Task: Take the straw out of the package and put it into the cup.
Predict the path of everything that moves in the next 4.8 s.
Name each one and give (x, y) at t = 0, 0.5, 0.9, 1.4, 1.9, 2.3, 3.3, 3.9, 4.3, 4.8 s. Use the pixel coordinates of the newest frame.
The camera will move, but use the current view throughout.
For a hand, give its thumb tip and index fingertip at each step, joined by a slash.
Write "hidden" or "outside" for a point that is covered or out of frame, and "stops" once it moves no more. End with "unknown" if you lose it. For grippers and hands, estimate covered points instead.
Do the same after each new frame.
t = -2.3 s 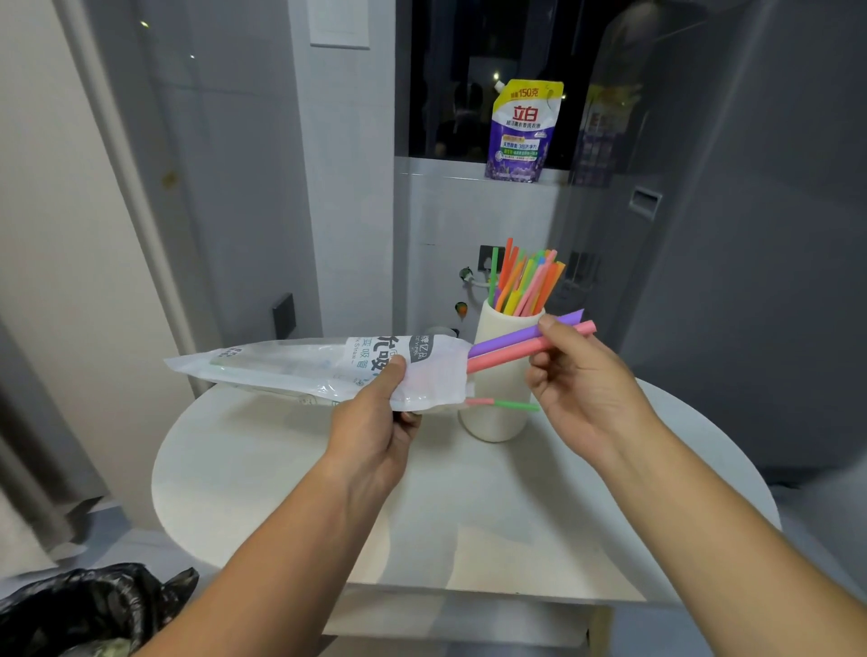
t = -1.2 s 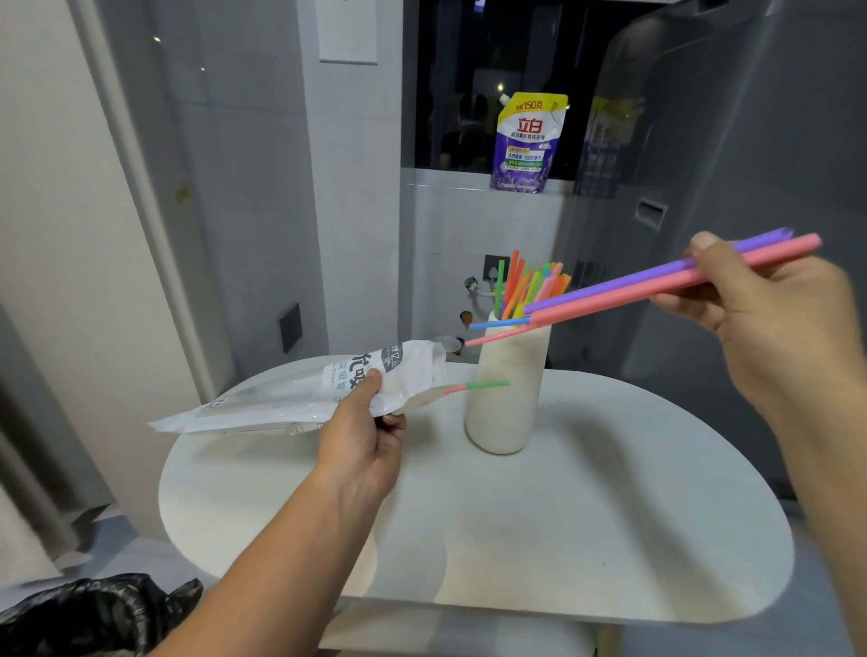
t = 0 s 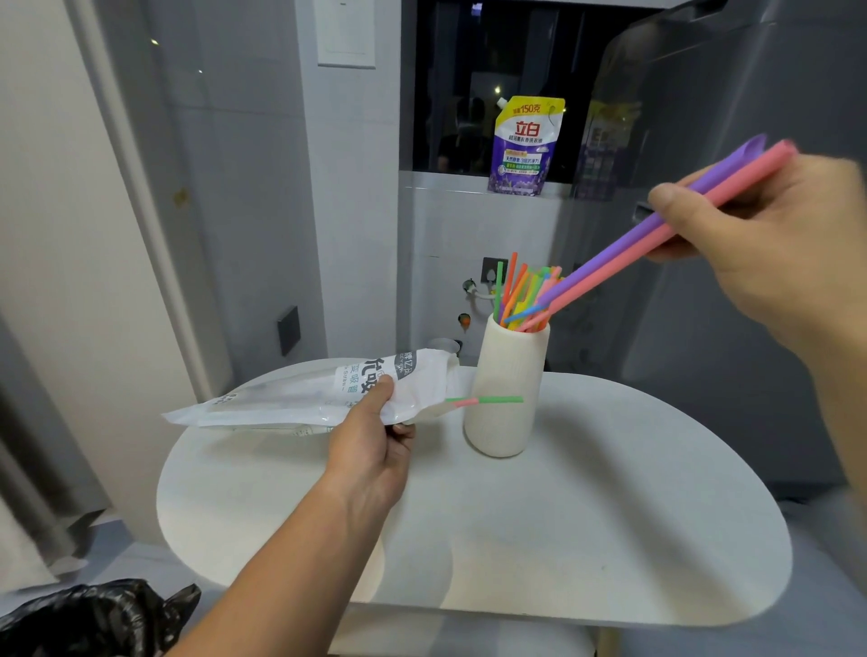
clear plastic straw package: (320, 396) (321, 394) (320, 393) (325, 394) (327, 392) (326, 389) (330, 386) (321, 332) (352, 289) (323, 313)
bunch of purple, pink and blue straws: (653, 236) (605, 225) (564, 241) (543, 262) (522, 294) (514, 307) (521, 305) stops
bunch of orange, green and pink straws: hidden hidden hidden hidden hidden hidden hidden (338, 362) (377, 346) (364, 362)
left hand: (400, 380)/(391, 378) (399, 380)/(389, 377) (400, 381)/(391, 380) (402, 380)/(392, 377) (404, 380)/(393, 375) (406, 377)/(397, 373) (409, 375)/(401, 369) (448, 370)/(433, 346) (464, 403)/(459, 365) (436, 381)/(425, 345)
right hand: (661, 185)/(664, 196) (608, 171)/(616, 190) (561, 186)/(572, 192) (538, 203)/(555, 210) (513, 257)/(541, 188) (515, 275)/(527, 229) (504, 268)/(514, 231) (533, 399)/(473, 414) (518, 415)/(460, 431) (477, 407)/(464, 416)

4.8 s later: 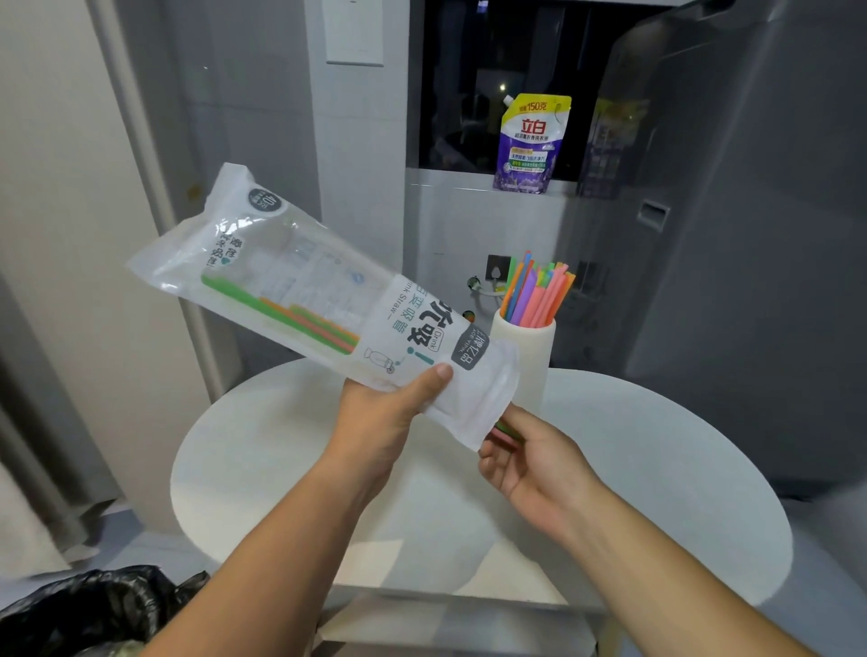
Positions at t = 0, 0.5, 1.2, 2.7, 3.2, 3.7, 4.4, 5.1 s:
clear plastic straw package: (333, 306) (323, 331) (329, 356) (335, 375) (340, 371) (344, 373) (347, 371) (346, 358)
bunch of orange, green and pink straws: (373, 355) (420, 382) (463, 374) (681, 232) (621, 210) (573, 229) (538, 280) (528, 297)
left hand: (443, 373)/(432, 339) (426, 363)/(412, 332) (416, 360)/(403, 340) (416, 360)/(404, 350) (418, 363)/(405, 347) (423, 365)/(408, 349) (426, 365)/(411, 348) (433, 362)/(417, 336)
right hand: (482, 400)/(470, 408) (499, 390)/(489, 397) (524, 363)/(518, 362) (671, 207)/(663, 222) (604, 190)/(610, 198) (552, 216)/(563, 220) (532, 200)/(550, 153) (581, 237)/(569, 232)

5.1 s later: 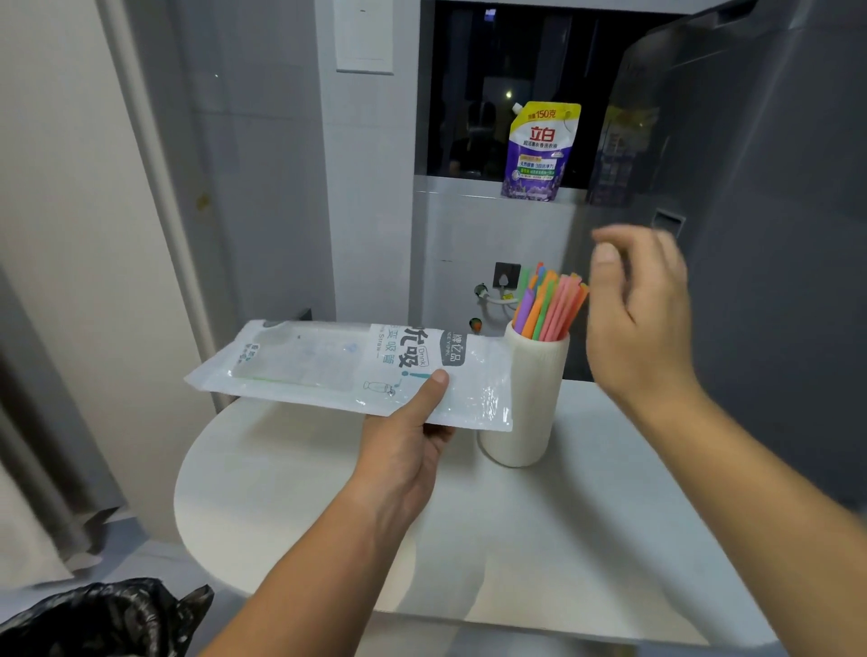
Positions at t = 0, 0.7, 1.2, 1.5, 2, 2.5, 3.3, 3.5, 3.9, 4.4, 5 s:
clear plastic straw package: (356, 371) (449, 270) (358, 293) (337, 307) (345, 319) (342, 340) (345, 363) (344, 363) (346, 364) (349, 363) (361, 365)
pair of green straws: hidden (446, 315) (409, 363) (439, 364) (477, 362) (507, 377) (711, 195) (697, 191) (627, 216) (562, 280) (545, 305)
left hand: (446, 376)/(428, 348) (477, 384)/(470, 358) (436, 367)/(436, 347) (416, 356)/(412, 333) (436, 365)/(433, 342) (434, 366)/(425, 340) (420, 367)/(407, 356) (419, 368)/(406, 356) (423, 370)/(410, 356) (424, 370)/(415, 355) (431, 375)/(423, 360)
right hand: (603, 250)/(588, 245) (507, 420)/(465, 406) (486, 426)/(476, 427) (528, 397)/(530, 392) (543, 374)/(536, 367) (547, 367)/(535, 368) (705, 166)/(700, 172) (684, 161)/(686, 172) (610, 186)/(606, 187) (541, 273)/(559, 284) (556, 251)/(556, 247)

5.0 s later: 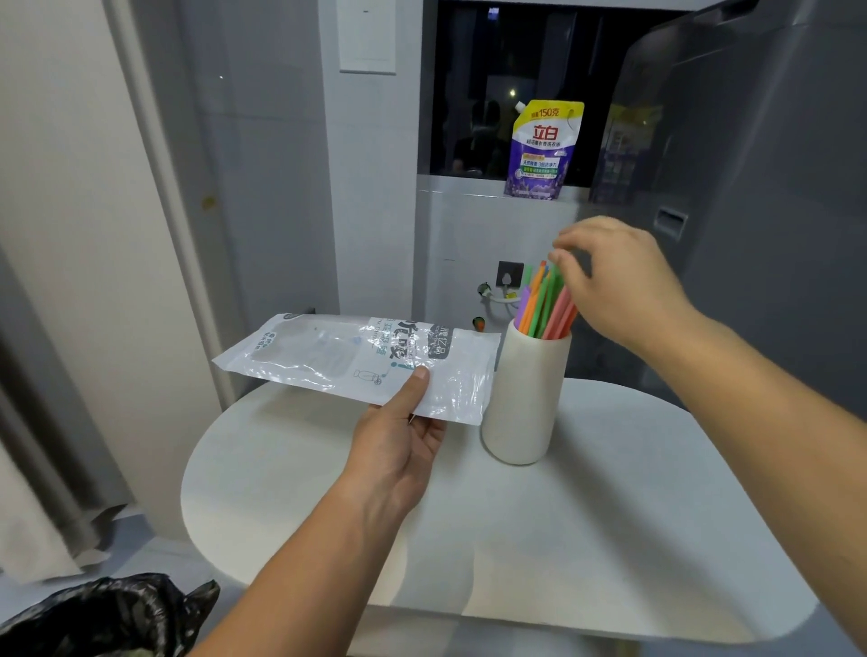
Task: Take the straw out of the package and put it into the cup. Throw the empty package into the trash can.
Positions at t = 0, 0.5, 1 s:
clear plastic straw package: (363, 363) (359, 364) (289, 416)
left hand: (432, 373)/(425, 358) (429, 373)/(423, 358) (321, 430)/(339, 404)
right hand: (556, 249)/(556, 245) (561, 272)/(560, 245) (421, 392)/(396, 421)

